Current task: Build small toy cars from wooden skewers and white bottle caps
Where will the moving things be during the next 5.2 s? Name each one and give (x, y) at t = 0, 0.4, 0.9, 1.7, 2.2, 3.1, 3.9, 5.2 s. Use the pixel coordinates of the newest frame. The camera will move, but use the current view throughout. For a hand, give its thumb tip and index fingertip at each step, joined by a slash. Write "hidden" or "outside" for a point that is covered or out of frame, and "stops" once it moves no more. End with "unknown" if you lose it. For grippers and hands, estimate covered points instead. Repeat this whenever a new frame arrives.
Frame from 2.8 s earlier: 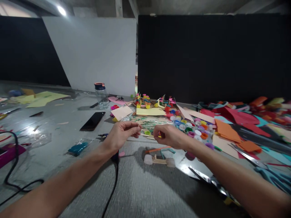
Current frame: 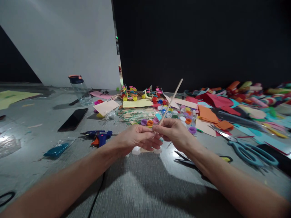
long wooden skewer: (169, 106) (170, 106) (170, 106) (159, 90) (165, 94) (163, 106) (167, 103) hidden
black and yellow cutting snips: (196, 165) (196, 165) (196, 165) (208, 166) (171, 134) (169, 137) (170, 136) (199, 164)
left hand: (159, 135)/(161, 142) (160, 135)/(162, 141) (159, 133)/(161, 140) (152, 121)/(155, 128) (153, 126)/(156, 134) (154, 130)/(156, 137) (156, 128)/(154, 136) (146, 114)/(143, 116)
right hand: (151, 126)/(159, 133) (152, 124)/(161, 133) (152, 121)/(160, 132) (219, 170)/(206, 157) (179, 145)/(169, 130) (177, 148)/(168, 141) (176, 147)/(169, 141) (213, 178)/(202, 154)

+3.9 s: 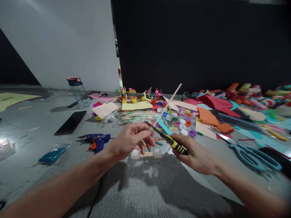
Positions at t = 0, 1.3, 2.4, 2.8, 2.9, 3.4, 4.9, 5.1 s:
long wooden skewer: (167, 106) hidden hidden hidden hidden (147, 89) (143, 103) (148, 104)
black and yellow cutting snips: (170, 140) (200, 170) hidden hidden hidden (192, 170) stops
left hand: (155, 132)/(153, 141) (144, 118)/(142, 120) (143, 115)/(142, 119) (143, 116)/(142, 123) (143, 116)/(142, 123) (140, 115)/(139, 119) (147, 123)/(147, 124) (148, 126)/(147, 127)
right hand: (176, 152)/(169, 145) (215, 184)/(203, 158) (152, 107)/(154, 104) (152, 107)/(154, 104) (152, 107)/(154, 104) (144, 103)/(146, 101) (140, 118)/(146, 122) (139, 120)/(146, 125)

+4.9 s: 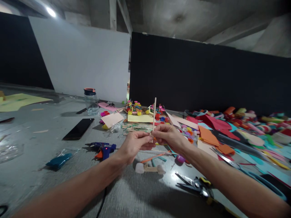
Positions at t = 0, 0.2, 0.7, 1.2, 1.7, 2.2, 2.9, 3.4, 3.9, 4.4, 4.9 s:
long wooden skewer: (154, 118) (159, 120) (161, 121) (162, 121) (165, 121) (172, 122) (176, 124) (175, 126) (176, 127) (173, 134) (174, 130)
black and yellow cutting snips: (201, 188) (201, 188) (201, 188) (201, 188) (204, 192) (190, 159) (185, 156) (184, 157) (184, 158) (181, 160) (181, 158)
bunch of short wooden skewer pieces: hidden hidden hidden hidden hidden (161, 142) (163, 143) (162, 144) (162, 145) (162, 150) (162, 148)
left hand: (158, 137)/(157, 138) (157, 140)/(156, 141) (156, 142)/(160, 145) (160, 140)/(159, 145) (161, 140)/(160, 144) (165, 145)/(165, 151) (165, 150)/(166, 154) (165, 150)/(167, 153) (165, 151)/(169, 153) (165, 153)/(164, 159) (164, 150)/(165, 157)
right hand: (151, 131)/(155, 136) (150, 133)/(155, 138) (150, 134)/(157, 140) (178, 145)/(178, 148) (234, 210)/(212, 183) (206, 183)/(194, 156) (195, 174)/(185, 154) (193, 174)/(184, 155) (193, 174)/(184, 156) (195, 179)/(181, 160) (191, 176)/(182, 156)

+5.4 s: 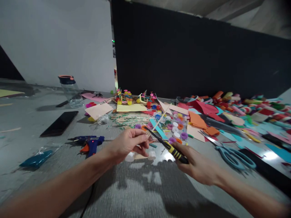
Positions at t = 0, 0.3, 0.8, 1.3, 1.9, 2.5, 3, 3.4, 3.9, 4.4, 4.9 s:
long wooden skewer: (161, 119) (161, 117) (159, 119) (163, 116) (185, 105) hidden hidden hidden hidden hidden hidden
black and yellow cutting snips: (168, 147) (167, 145) (165, 145) (170, 146) (185, 160) (188, 170) (188, 170) (188, 170) (188, 170) (188, 170) (188, 165)
bunch of short wooden skewer pieces: (149, 135) (146, 132) (145, 132) (147, 131) (149, 129) (150, 135) (145, 133) (144, 130) (144, 134) (146, 130) (145, 122)
left hand: (151, 136)/(149, 145) (150, 134)/(149, 143) (149, 135)/(145, 146) (151, 134)/(147, 145) (151, 132)/(146, 143) (150, 140)/(148, 145) (142, 136)/(142, 143) (143, 133)/(140, 140) (147, 139)/(148, 145) (148, 135)/(151, 137) (147, 123)/(149, 126)
right hand: (179, 162)/(169, 150) (178, 161)/(169, 151) (175, 161)/(167, 153) (176, 163)/(169, 147) (195, 172)/(190, 157) (155, 136)/(156, 142) (149, 135)/(150, 141) (146, 130)/(147, 131) (143, 133)/(150, 139) (144, 127)/(150, 133) (201, 177)/(192, 160)

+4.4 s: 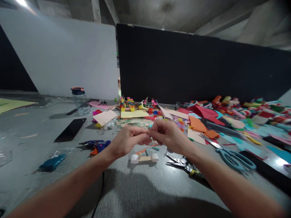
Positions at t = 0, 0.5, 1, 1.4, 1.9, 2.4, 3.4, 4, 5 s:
black and yellow cutting snips: (186, 165) (189, 166) (197, 157) (168, 160) (166, 155) (167, 154) (170, 156) (172, 158) (175, 155)
bunch of short wooden skewer pieces: (149, 132) (148, 126) (145, 133) (145, 151) (145, 146) (146, 147) (149, 151) (147, 151) (149, 149)
left hand: (151, 136)/(154, 139) (149, 126)/(152, 129) (146, 134)/(148, 138) (146, 154)/(151, 155) (149, 150)/(156, 151) (150, 150)/(155, 154) (150, 154)/(156, 161) (149, 154)/(153, 162) (149, 153)/(155, 160)
right hand: (148, 130)/(153, 135) (203, 178)/(193, 161) (201, 167)/(194, 150) (179, 172)/(169, 148) (179, 167)/(164, 146) (176, 160)/(168, 151) (179, 160)/(175, 155) (181, 164)/(174, 154) (182, 164)/(173, 154)

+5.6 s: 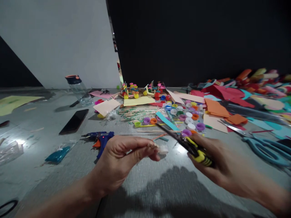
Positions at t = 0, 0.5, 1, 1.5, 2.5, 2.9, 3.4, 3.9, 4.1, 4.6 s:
black and yellow cutting snips: (189, 146) (202, 157) (182, 146) stops
bunch of short wooden skewer pieces: (155, 146) (154, 148) (165, 165) (157, 160) (148, 146) (152, 153) (153, 147) (155, 152) (153, 148) (152, 150)
left hand: (155, 148)/(165, 158) (158, 151)/(166, 162) (160, 170)/(169, 170) (156, 167)/(164, 160) (151, 143)/(159, 148) (159, 149)/(169, 153) (161, 152)/(173, 153) (165, 158)/(173, 166) (164, 153)/(170, 160) (163, 154)/(172, 156)
right hand: (195, 156)/(188, 149) (212, 162)/(205, 153) (183, 174)/(181, 163) (162, 164)/(164, 173) (149, 161)/(157, 172) (156, 160)/(160, 149) (155, 161)/(158, 152) (158, 152)/(166, 167) (156, 166)/(148, 145) (159, 162)/(151, 147)

